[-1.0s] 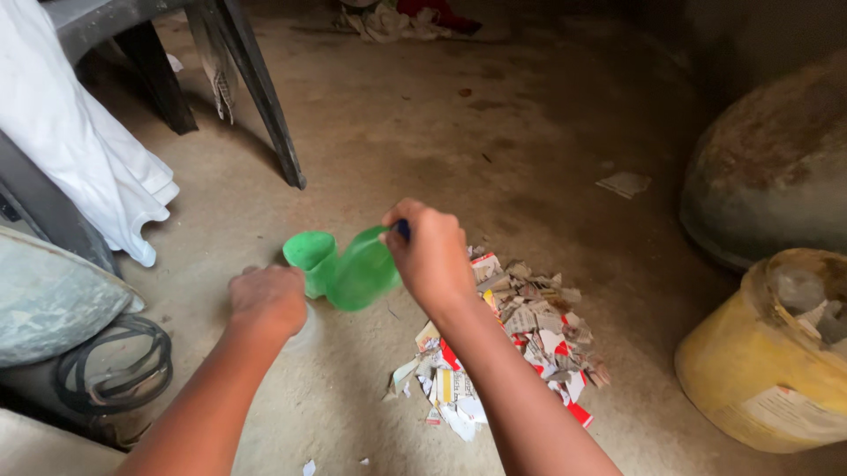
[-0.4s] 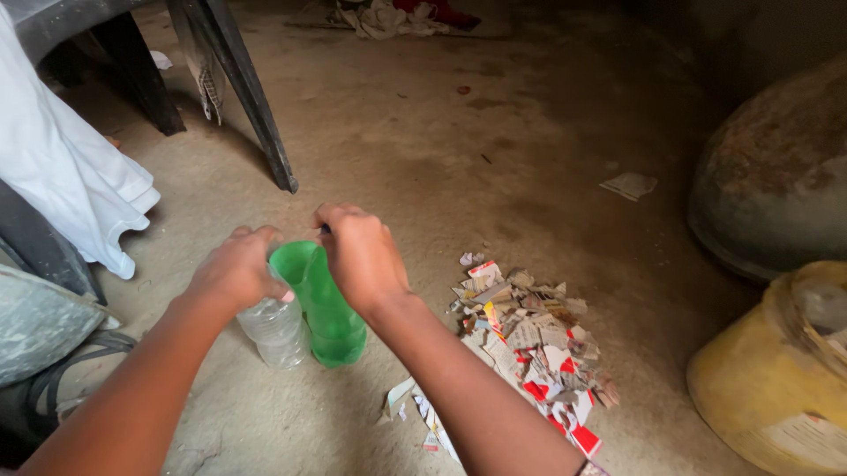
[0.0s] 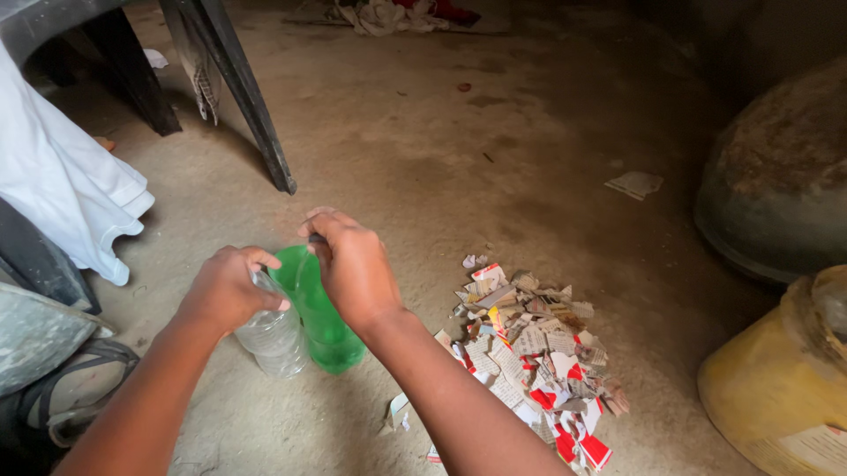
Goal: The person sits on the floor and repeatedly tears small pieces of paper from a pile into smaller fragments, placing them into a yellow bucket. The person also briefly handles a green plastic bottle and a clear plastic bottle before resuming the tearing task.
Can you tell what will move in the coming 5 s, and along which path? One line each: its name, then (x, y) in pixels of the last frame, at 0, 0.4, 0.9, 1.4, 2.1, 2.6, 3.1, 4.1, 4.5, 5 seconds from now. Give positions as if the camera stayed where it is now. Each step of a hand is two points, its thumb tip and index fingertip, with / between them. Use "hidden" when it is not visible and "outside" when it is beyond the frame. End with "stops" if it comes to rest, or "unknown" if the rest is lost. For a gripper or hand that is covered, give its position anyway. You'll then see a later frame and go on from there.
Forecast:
clear plastic bottle: (270, 331) (274, 331) (259, 336) (253, 341) (255, 336) (255, 336) (255, 336) (255, 336) (255, 336) hidden
small piece of printed paper: hidden hidden hidden hidden hidden (523, 420) (521, 407) (664, 325) (822, 292) outside
left hand: (283, 308)/(273, 265) (284, 309)/(273, 268) (285, 304)/(272, 252) (274, 303)/(259, 237) (450, 387)/(456, 361) (527, 440)/(522, 414) (506, 429)/(506, 402) (637, 335)/(648, 306) (769, 289)/(781, 273) outside
right hand: (321, 245)/(309, 230) (318, 248)/(308, 230) (319, 281)/(282, 236) (367, 307)/(296, 267) (483, 396)/(459, 374) (544, 424)/(534, 412) (551, 432)/(537, 393) (699, 324)/(689, 317) outside outside

